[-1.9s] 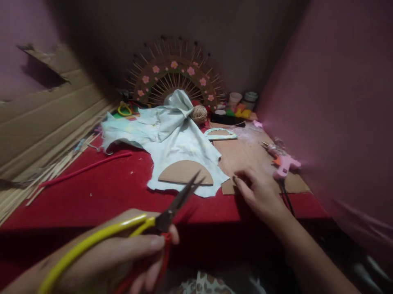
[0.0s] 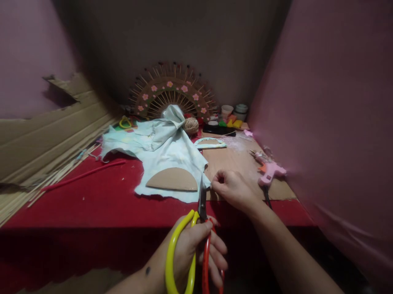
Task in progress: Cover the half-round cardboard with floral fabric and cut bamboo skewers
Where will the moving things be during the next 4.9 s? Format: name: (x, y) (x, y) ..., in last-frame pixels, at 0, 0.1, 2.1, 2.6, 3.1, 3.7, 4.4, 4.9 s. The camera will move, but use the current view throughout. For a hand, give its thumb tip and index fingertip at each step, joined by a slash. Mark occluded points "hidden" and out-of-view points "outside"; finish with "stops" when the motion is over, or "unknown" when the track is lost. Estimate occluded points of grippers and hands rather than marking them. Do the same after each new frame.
scissors with yellow and red handles: (198, 226) (199, 225) (63, 186) (59, 188) stops
left hand: (217, 219)/(224, 247) (214, 214)/(224, 242) (79, 185)/(75, 179) (160, 191)/(165, 193) (161, 181)/(165, 185) (164, 195)/(169, 195) (165, 187)/(166, 193) (169, 190)/(166, 192)
right hand: (216, 183)/(214, 189) (216, 183)/(214, 189) (172, 196)/(173, 191) (175, 196)/(175, 197) (180, 182)/(173, 189) (184, 190)/(171, 192) (189, 195)/(182, 195) (186, 189)/(188, 192)

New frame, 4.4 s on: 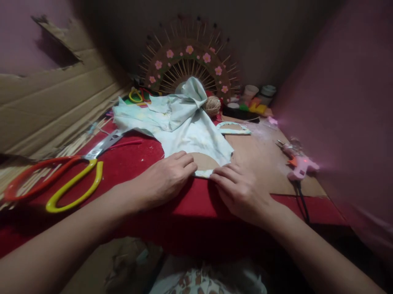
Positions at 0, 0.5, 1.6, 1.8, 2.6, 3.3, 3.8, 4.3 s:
scissors with yellow and red handles: (77, 163) (77, 163) (77, 163) (77, 163) (77, 163) (76, 165) (67, 168) (56, 204)
half-round cardboard piece: (203, 163) (203, 163) (205, 162) (204, 161) (206, 159) (219, 161) (219, 134) (221, 137)
left hand: (190, 172)/(190, 178) (194, 175)/(190, 177) (192, 171)/(191, 175) (194, 170)/(191, 172) (200, 168)/(199, 168) (86, 176)/(81, 173) (70, 177)/(64, 173) (93, 200)/(95, 220)
right hand: (219, 183)/(209, 182) (212, 176)/(211, 179) (216, 174)/(209, 178) (218, 174)/(207, 175) (201, 149)/(207, 152) (219, 158)/(228, 159) (221, 131)/(228, 130) (223, 132)/(230, 130)

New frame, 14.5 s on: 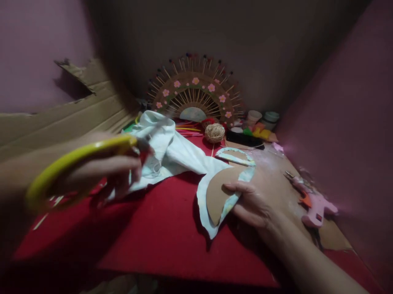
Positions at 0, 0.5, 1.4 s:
scissors with yellow and red handles: (173, 152) (159, 191) hidden
pale blue floral fabric: (167, 155) (160, 152) (165, 145)
half-round cardboard piece: (221, 192) (223, 191) (227, 187)
right hand: (223, 187)/(217, 174) (226, 186)/(217, 171) (232, 181)/(225, 169)

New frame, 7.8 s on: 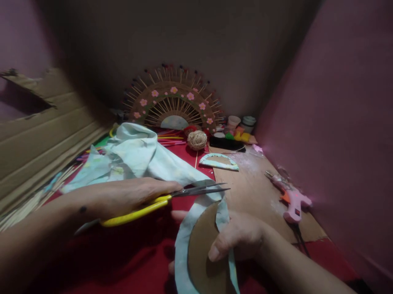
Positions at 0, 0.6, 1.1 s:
scissors with yellow and red handles: (166, 198) (156, 195) (162, 203)
half-round cardboard piece: (206, 249) (206, 250) (207, 260)
left hand: (170, 202)/(180, 209) (160, 198)/(160, 204) (168, 208)/(178, 210)
right hand: (215, 264)/(174, 223) (216, 266)/(173, 228) (223, 287)/(168, 241)

